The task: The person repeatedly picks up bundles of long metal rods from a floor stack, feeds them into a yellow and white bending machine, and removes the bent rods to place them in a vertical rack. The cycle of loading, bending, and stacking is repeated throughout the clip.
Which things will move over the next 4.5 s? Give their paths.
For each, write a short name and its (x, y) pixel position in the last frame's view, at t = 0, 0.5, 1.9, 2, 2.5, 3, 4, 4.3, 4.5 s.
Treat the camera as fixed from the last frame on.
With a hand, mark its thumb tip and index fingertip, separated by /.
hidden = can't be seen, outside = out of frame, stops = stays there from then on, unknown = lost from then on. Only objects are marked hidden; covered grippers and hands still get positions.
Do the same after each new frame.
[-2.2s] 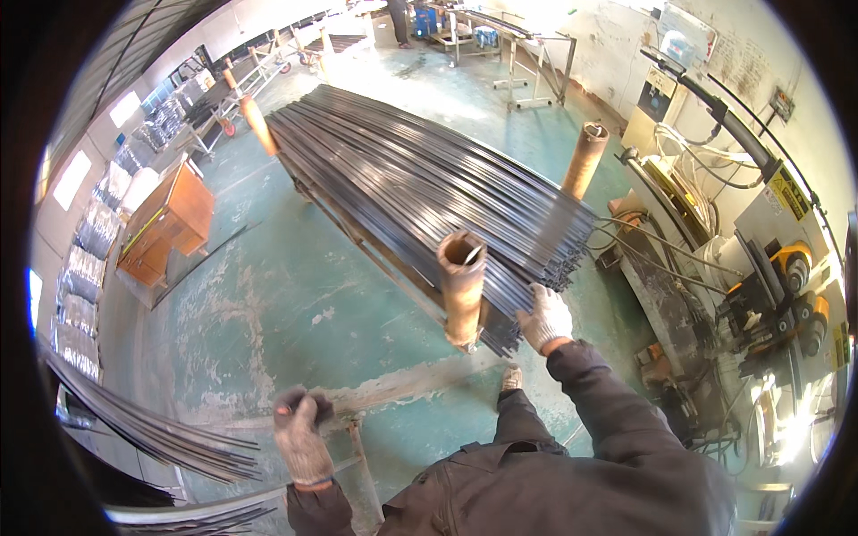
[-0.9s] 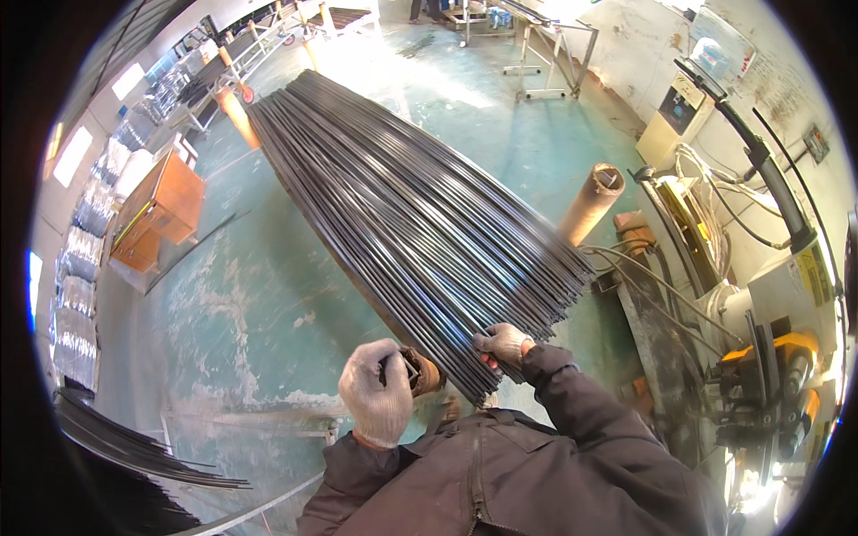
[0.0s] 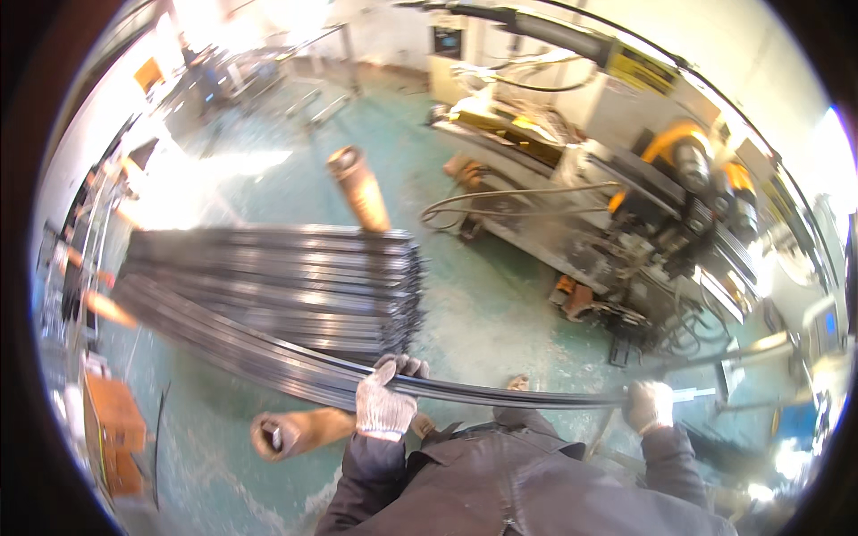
bundle of long dark metal rods: (395, 382) (569, 302) (692, 224) (691, 221) (690, 225) (727, 190) (707, 138) (699, 158) (711, 184)
left hand: (387, 359)/(390, 361) (522, 219)/(519, 214) (540, 105)/(547, 113) (537, 100)/(544, 107) (560, 122)/(568, 130) (560, 122)/(567, 127) (482, 94)/(488, 97) (502, 106)/(497, 116) (479, 95)/(488, 101)
right hand: (634, 399)/(634, 398) (687, 335)/(685, 324) (707, 233)/(695, 231) (703, 234)/(691, 233) (699, 232)/(687, 236) (719, 243)/(718, 245) (598, 126)/(599, 111) (561, 148)/(550, 154) (582, 142)/(567, 144)

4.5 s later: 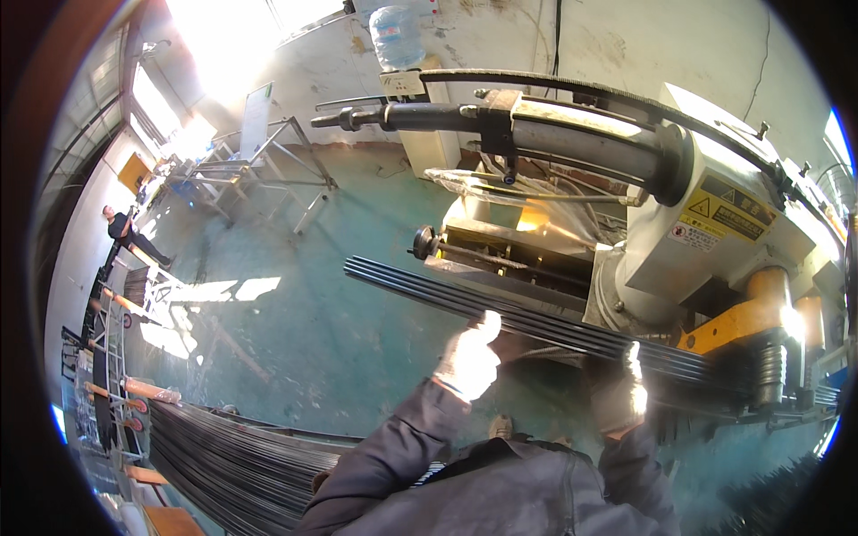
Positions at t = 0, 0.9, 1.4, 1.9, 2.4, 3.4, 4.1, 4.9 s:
bundle of long dark metal rods: (784, 389) (778, 382) (781, 394) (774, 391) (774, 391) (783, 390) (800, 398) (789, 389)
left hand: (471, 314)/(487, 323) (348, 256)/(355, 248) (473, 427)/(478, 425) (540, 387)/(541, 372) (561, 377)/(569, 374) (573, 263)/(572, 257) (844, 208)/(825, 165) unknown
right hand: (631, 351)/(609, 344) (634, 375)/(605, 373) (638, 471)/(636, 475) (667, 449)/(663, 448) (709, 451)/(705, 449) (775, 380)/(763, 370) (787, 369)/(784, 362) (779, 369)/(776, 361)

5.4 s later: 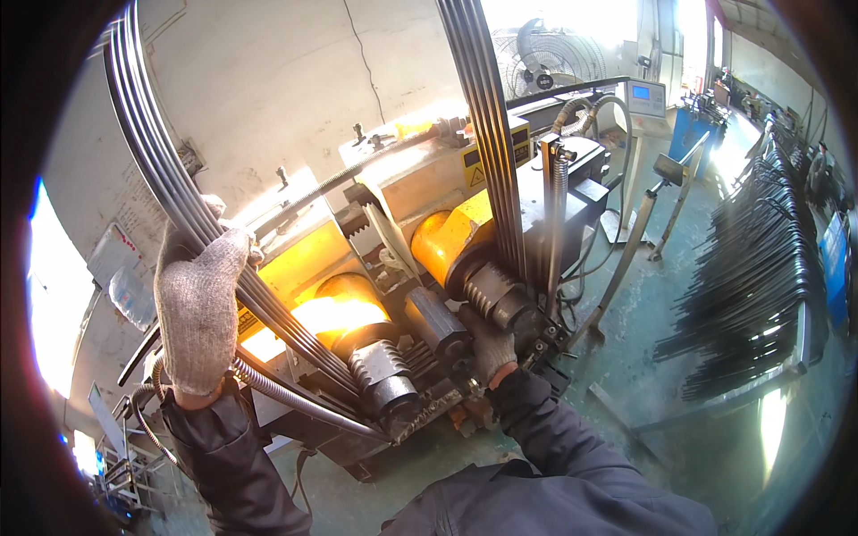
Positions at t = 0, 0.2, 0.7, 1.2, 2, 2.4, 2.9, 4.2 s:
bundle of long dark metal rods: (446, 348) (447, 348) (448, 351) (447, 351) (442, 349) (497, 385) outside hidden
left hand: (235, 232)/(225, 209) (234, 231)/(226, 209) (212, 218)/(210, 210) (224, 273)/(218, 244) (224, 287)/(224, 258) (243, 418)/(237, 410) unknown
right hand: (463, 317)/(461, 312) (462, 316)/(463, 309) (460, 320)/(461, 314) (465, 325)/(461, 322) (467, 328)/(458, 326) (503, 342)/(495, 337) (491, 479)/(476, 473) unknown

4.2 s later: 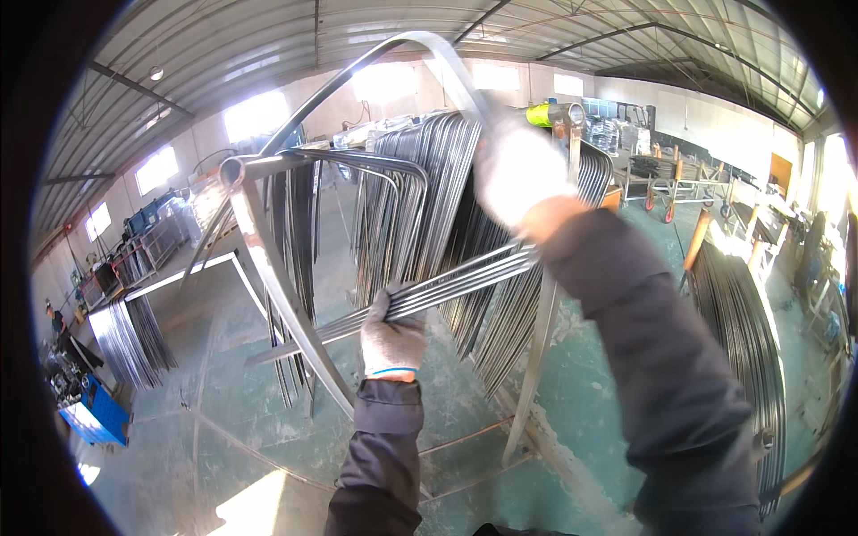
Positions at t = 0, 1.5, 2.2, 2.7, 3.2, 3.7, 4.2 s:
bundle of long dark metal rods: hidden hidden (755, 395) (749, 395) (753, 394) (754, 397) (754, 459)
left hand: (380, 292)/(386, 289) (765, 427)/(764, 427) (763, 432)/(765, 427) (764, 433)/(765, 429) (763, 434)/(765, 430) (771, 431)/(774, 426) (759, 487)/(757, 487)
right hand: (494, 151)/(491, 118) (733, 488)/(742, 489) (738, 482)/(740, 491) (724, 489)/(729, 494) (738, 477)/(735, 489) (738, 482)/(735, 490) unknown

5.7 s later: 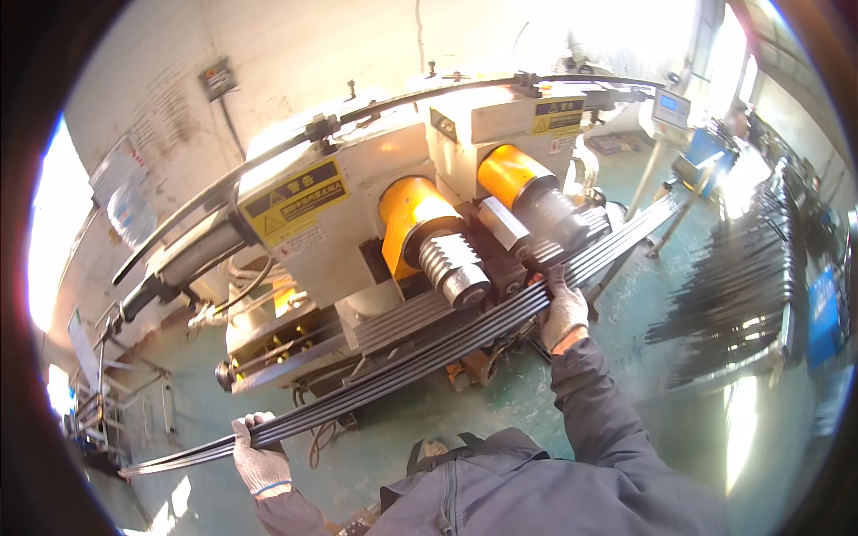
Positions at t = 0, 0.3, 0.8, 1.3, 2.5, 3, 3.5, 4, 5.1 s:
bundle of long dark metal rods: (483, 328) (505, 273) (505, 281) (506, 278) (531, 243) (563, 248) (534, 255) (534, 255) (502, 262)
left hand: (230, 421)/(244, 423) (257, 375)/(271, 377) (243, 381)/(255, 369) (257, 373)/(270, 361) (172, 425)/(178, 417) (167, 431)/(181, 425) (246, 470)/(259, 461) (324, 423)/(327, 416) (226, 365)/(231, 359)
right hand: (558, 267)/(553, 272) (533, 254)/(520, 254) (524, 266)/(516, 278) (537, 275)/(524, 282) (534, 385)/(532, 395) (519, 403)/(518, 413) (533, 380)/(537, 382) (527, 374)/(528, 382) (521, 253)/(507, 257)

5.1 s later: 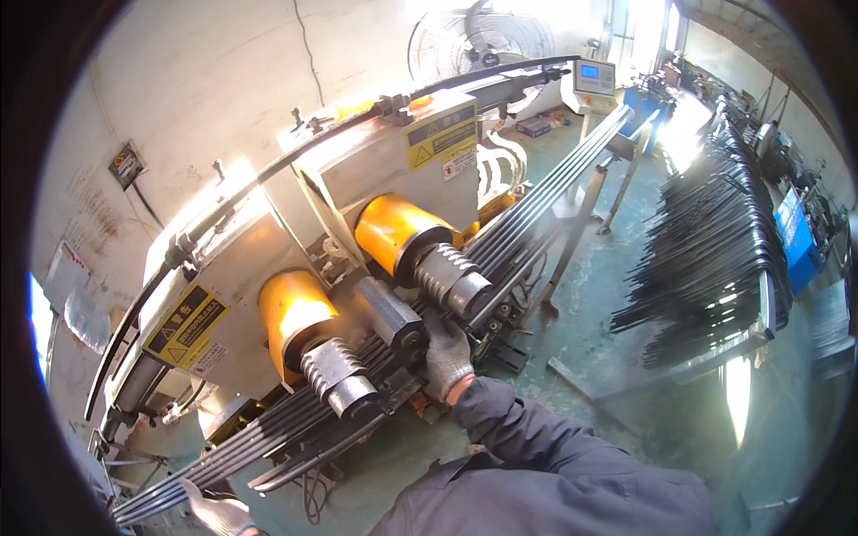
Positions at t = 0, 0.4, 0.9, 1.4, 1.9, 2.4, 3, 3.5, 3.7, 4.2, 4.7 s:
bundle of long dark metal rods: (402, 338) (399, 342) (398, 348) (397, 343) (391, 340) (387, 338) (382, 338) (380, 339) (379, 338) (376, 338) (432, 379)
left hand: (192, 479)/(195, 472) (103, 418)/(108, 407) (104, 273)/(100, 261) (156, 230)/(150, 206) (157, 226)/(150, 203) (158, 223)/(150, 200) (132, 237)/(131, 216) (131, 244)/(128, 228) (132, 240)/(127, 229) (134, 248)/(140, 247) outside/(171, 530)
right hand: (429, 313)/(418, 315) (417, 301)/(412, 295) (409, 303)/(405, 298) (407, 306)/(404, 301) (402, 302)/(398, 297) (406, 302)/(395, 290) (399, 308)/(397, 303) (404, 322)/(392, 302) (402, 321)/(391, 301) (400, 315)/(392, 299) (436, 332)/(428, 331)

